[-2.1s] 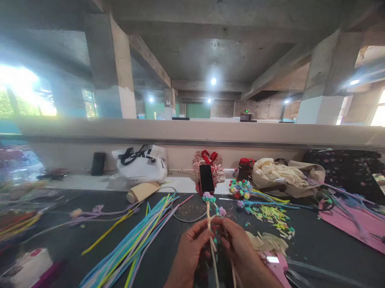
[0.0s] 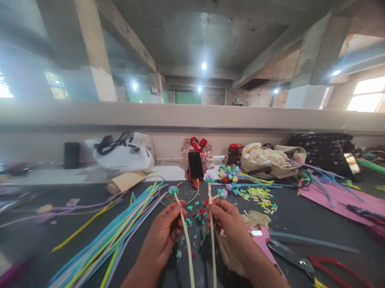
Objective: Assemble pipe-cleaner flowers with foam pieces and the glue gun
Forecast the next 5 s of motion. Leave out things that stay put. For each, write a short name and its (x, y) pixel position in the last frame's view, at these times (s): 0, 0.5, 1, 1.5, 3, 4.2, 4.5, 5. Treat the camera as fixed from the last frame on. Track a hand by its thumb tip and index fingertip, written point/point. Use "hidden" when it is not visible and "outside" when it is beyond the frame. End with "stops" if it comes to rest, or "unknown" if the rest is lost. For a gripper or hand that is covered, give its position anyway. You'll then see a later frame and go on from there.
cream pipe-cleaner stem with two flowers: (211, 214) (207, 220) (206, 221) (206, 220) (199, 214) (201, 211) stops
cream pipe-cleaner stem with one flower: (182, 218) (194, 222) (197, 225) (198, 224) (195, 214) (198, 211) stops
left hand: (186, 207)/(186, 206) (194, 214)/(195, 212) (197, 217)/(198, 215) (199, 218)/(198, 217) (201, 220)/(200, 214) (200, 218)/(198, 212) (202, 218)/(199, 214) (202, 220)/(200, 219)
right hand: (209, 209)/(209, 215) (204, 216)/(204, 217) (205, 216)/(203, 214) (204, 216)/(205, 219) (198, 222)/(199, 219) (202, 219)/(201, 220) (202, 218)/(203, 221) (200, 219)/(204, 218)

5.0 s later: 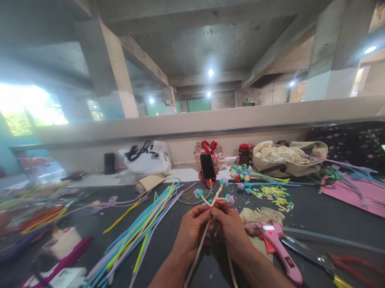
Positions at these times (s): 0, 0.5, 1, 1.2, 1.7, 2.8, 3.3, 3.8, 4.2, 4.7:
left hand: (211, 211)/(211, 211) (210, 209)/(208, 208) (208, 209)/(204, 206) (208, 208)/(204, 206) (206, 208)/(203, 207) (209, 210)/(213, 209) (207, 213)/(206, 217) (209, 212)/(209, 215) (209, 215)/(204, 220) (209, 216)/(207, 214)
right hand: (210, 209)/(214, 209) (211, 210)/(214, 206) (208, 211)/(208, 204) (207, 211)/(206, 203) (206, 211)/(206, 215) (210, 209)/(210, 210) (209, 209)/(207, 214) (209, 209)/(208, 211) (206, 213)/(208, 216) (206, 212)/(208, 218)

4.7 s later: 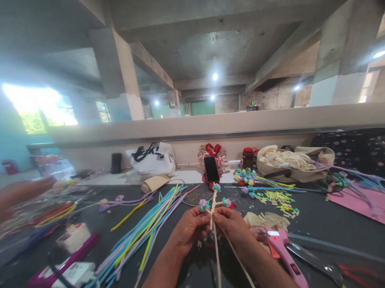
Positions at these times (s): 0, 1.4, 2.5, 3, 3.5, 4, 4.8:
cream pipe-cleaner stem with two flowers: (212, 210) (209, 206) (209, 205) (204, 203) (203, 202) (206, 204) (210, 208)
cream pipe-cleaner stem with one flower: (209, 211) (205, 208) (203, 209) (197, 205) (199, 205) (201, 207) (206, 209)
left hand: (215, 218)/(212, 216) (211, 209)/(210, 213) (212, 210)/(211, 211) (206, 206)/(205, 205) (207, 207)/(205, 209) (209, 209)/(207, 212) (213, 213)/(212, 219)
right hand: (212, 214)/(213, 220) (211, 218)/(215, 220) (216, 217)/(213, 218) (212, 221)/(211, 222) (212, 229)/(209, 222) (211, 219)/(207, 219) (214, 215)/(216, 219)

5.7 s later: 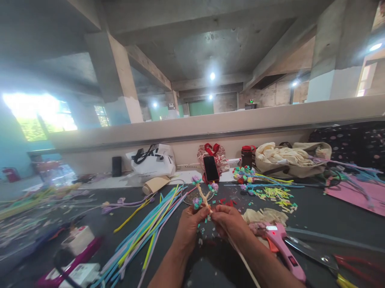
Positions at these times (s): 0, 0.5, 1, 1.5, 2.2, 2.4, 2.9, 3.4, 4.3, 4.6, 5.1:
cream pipe-cleaner stem with two flowers: (208, 206) (206, 205) (206, 204) (210, 207) (208, 205) (211, 202) (207, 202) (211, 203) (215, 205) stops
cream pipe-cleaner stem with one flower: (203, 207) (201, 205) (202, 205) (205, 207) (202, 204) (206, 199) (201, 203) (206, 207) (211, 206) stops
left hand: (209, 208)/(209, 210) (208, 206)/(208, 209) (210, 207)/(210, 209) (213, 209)/(212, 210) (209, 208)/(211, 207) (208, 204)/(211, 204) (207, 204)/(209, 208) (212, 207)/(212, 206) (214, 209)/(216, 217) (217, 211)/(220, 215) (219, 211)/(220, 213)
right hand: (212, 216)/(215, 219) (209, 221)/(210, 219) (211, 211)/(212, 216) (214, 209)/(216, 213) (211, 213)/(214, 223) (212, 209)/(215, 215) (209, 211)/(212, 219) (211, 212)/(212, 213) (218, 205)/(215, 206) (220, 206)/(217, 205) (220, 203)/(216, 203)

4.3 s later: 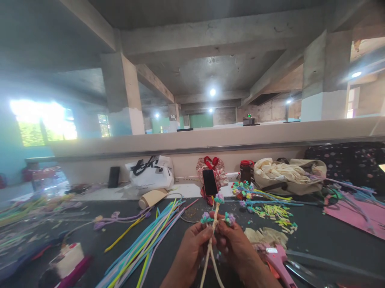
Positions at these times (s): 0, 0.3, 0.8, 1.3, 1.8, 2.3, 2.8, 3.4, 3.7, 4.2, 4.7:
cream pipe-cleaner stem with two flowers: (215, 223) (216, 225) (216, 223) (205, 216) (206, 230) (209, 222) (206, 227) (206, 225) (206, 225) (204, 224) (206, 221)
cream pipe-cleaner stem with one flower: (210, 223) (211, 224) (211, 222) (199, 217) (199, 235) (202, 224) (198, 222) (197, 222) (196, 222) (195, 224) (196, 219)
left hand: (214, 227)/(215, 236) (216, 229)/(220, 234) (218, 230)/(219, 232) (206, 223)/(203, 222) (194, 217)/(201, 216) (191, 216)/(201, 217) (207, 224)/(207, 227) (205, 224)/(206, 225) (204, 224)/(205, 225) (205, 228)/(205, 225) (198, 217)/(205, 221)
right hand: (218, 223)/(214, 224) (219, 224)/(216, 223) (220, 221)/(215, 221) (204, 233)/(202, 238) (215, 240)/(213, 245) (216, 230)/(215, 237) (217, 223)/(216, 236) (215, 232)/(218, 239) (215, 232)/(216, 238) (219, 226)/(219, 230) (216, 225)/(223, 240)

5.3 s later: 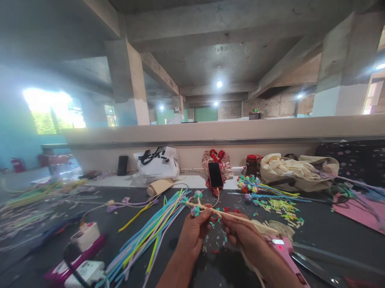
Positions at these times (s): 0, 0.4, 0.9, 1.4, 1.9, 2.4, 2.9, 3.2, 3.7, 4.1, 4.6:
cream pipe-cleaner stem with two flowers: (212, 210) (210, 210) (208, 210) (207, 211) (206, 210) (205, 210) (205, 207) (203, 207) (206, 208) (215, 209) (215, 209)
cream pipe-cleaner stem with one flower: (202, 210) (202, 212) (206, 214) (199, 208) (200, 207) (199, 207) (205, 203) (203, 201) (207, 201) (208, 206) (208, 205)
left hand: (212, 210)/(209, 208) (213, 211)/(209, 209) (215, 217)/(213, 216) (207, 210)/(203, 207) (211, 212)/(207, 210) (208, 209)/(205, 209) (211, 212)/(209, 211) (211, 210)/(207, 211) (214, 214)/(211, 212) (222, 223)/(219, 212) (223, 220)/(216, 208)
right hand: (224, 218)/(224, 226) (216, 221)/(220, 235) (220, 220)/(220, 226) (214, 214)/(217, 223) (213, 223)/(220, 231) (212, 220)/(212, 233) (214, 226)/(210, 228) (214, 223)/(213, 232) (213, 223)/(216, 236) (216, 214)/(217, 221) (218, 213)/(218, 217)

